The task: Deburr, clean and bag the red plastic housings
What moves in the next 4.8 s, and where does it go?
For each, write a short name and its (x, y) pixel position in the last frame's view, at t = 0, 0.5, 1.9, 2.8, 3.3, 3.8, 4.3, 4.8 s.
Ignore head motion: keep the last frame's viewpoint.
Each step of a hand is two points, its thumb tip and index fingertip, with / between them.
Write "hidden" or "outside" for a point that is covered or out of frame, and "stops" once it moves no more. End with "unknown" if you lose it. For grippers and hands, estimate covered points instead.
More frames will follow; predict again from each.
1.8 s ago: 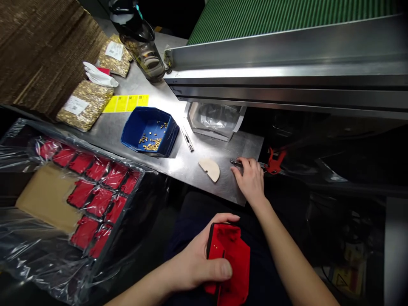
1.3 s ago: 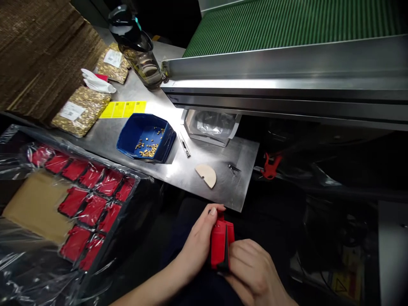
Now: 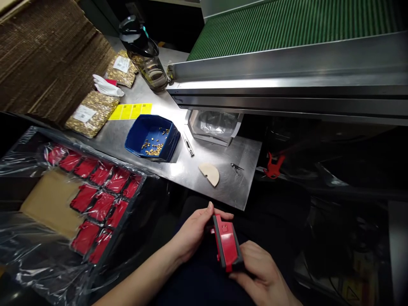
red and black plastic housing: (226, 243) (230, 240) (227, 226) (225, 231) (233, 217) (239, 222) (205, 236) (193, 237)
left hand: (217, 206)/(232, 218) (226, 220)/(231, 209) (223, 205)/(232, 207) (223, 202)/(231, 206) (237, 248)/(231, 196) (239, 252)/(224, 192) (197, 202)/(218, 204) (185, 207)/(202, 211)
right hand: (231, 272)/(229, 275) (230, 270)/(229, 269) (223, 244)/(222, 221) (225, 233)/(221, 223) (240, 210)/(232, 222) (254, 219)/(245, 219) (219, 237)/(214, 247) (204, 179)/(206, 175)

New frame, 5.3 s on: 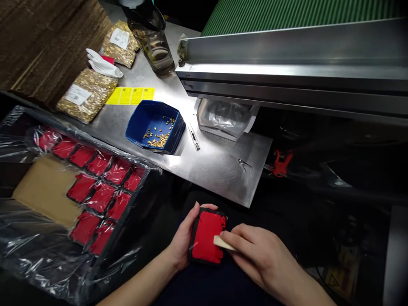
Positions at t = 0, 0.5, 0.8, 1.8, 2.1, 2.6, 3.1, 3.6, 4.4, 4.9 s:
red and black plastic housing: (208, 237) (211, 245) (212, 245) (212, 245) (212, 245) (212, 244) (213, 243) (212, 244) (198, 230) (185, 222)
beige half-round felt pad: (224, 244) (222, 254) (224, 255) (222, 247) (225, 248) (225, 249) (217, 249) (219, 251) (223, 169) (223, 169)
orange air blow gun: (281, 165) (281, 165) (281, 165) (281, 165) (281, 165) (281, 165) (281, 165) (281, 165) (281, 165) (274, 178)
left hand: (199, 202)/(215, 209) (208, 209)/(220, 218) (211, 209)/(222, 219) (213, 210)/(223, 220) (213, 210)/(222, 220) (214, 210)/(224, 220) (215, 209)/(225, 221) (212, 209)/(222, 220) (188, 200)/(205, 201) (181, 201)/(190, 195)
right hand: (235, 255)/(222, 244) (224, 252)/(229, 255) (226, 257)/(232, 260) (230, 256)/(230, 258) (230, 253)/(229, 255) (231, 255)/(228, 256) (227, 258)/(229, 261) (228, 253)/(230, 256) (270, 165)/(265, 162) (282, 178)/(270, 169)

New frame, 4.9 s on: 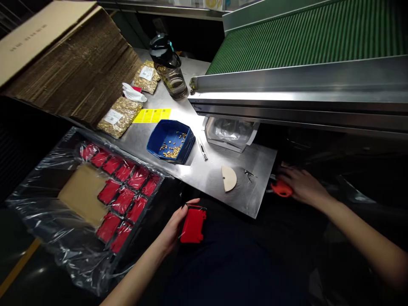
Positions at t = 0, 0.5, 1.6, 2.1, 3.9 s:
red and black plastic housing: (193, 224) (194, 229) (195, 229) (199, 243) (214, 180)
orange air blow gun: (281, 188) (228, 242) (220, 254) (253, 238) (286, 172)
left hand: (189, 204)/(198, 200) (191, 211)/(200, 206) (190, 215)/(197, 207) (193, 275)/(207, 209) (210, 167)/(211, 166)
right hand: (290, 188)/(276, 179) (241, 249)/(241, 247) (236, 261)/(238, 256) (258, 249)/(276, 247) (281, 175)/(286, 169)

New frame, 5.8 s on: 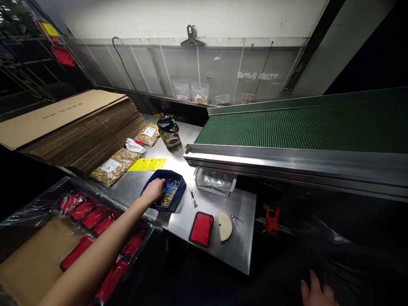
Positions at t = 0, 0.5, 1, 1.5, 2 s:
small brass inserts: hidden hidden (192, 199) (257, 261) (268, 256)
left hand: (168, 188)/(166, 185) (172, 187)/(169, 186) (195, 200)/(190, 198) (263, 264)/(251, 257) (269, 254)/(258, 250)

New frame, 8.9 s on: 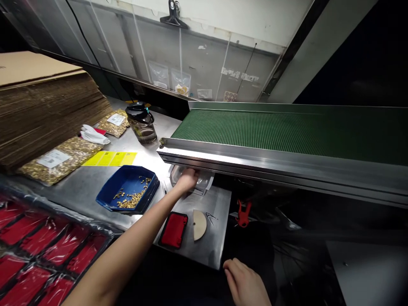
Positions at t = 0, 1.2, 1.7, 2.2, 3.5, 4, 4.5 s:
red and black plastic housing: (173, 230) (173, 230) (173, 230) (191, 234) (195, 257) (194, 250) (186, 274)
clear plastic bag: hidden (221, 251) outside (145, 303) (187, 248) (191, 249) (189, 268)
right hand: (230, 269)/(225, 273) (232, 256)/(234, 266) (186, 253)/(182, 259) (186, 252)/(187, 257) (196, 266)/(195, 278) (198, 265)/(195, 272) (189, 286)/(194, 304)

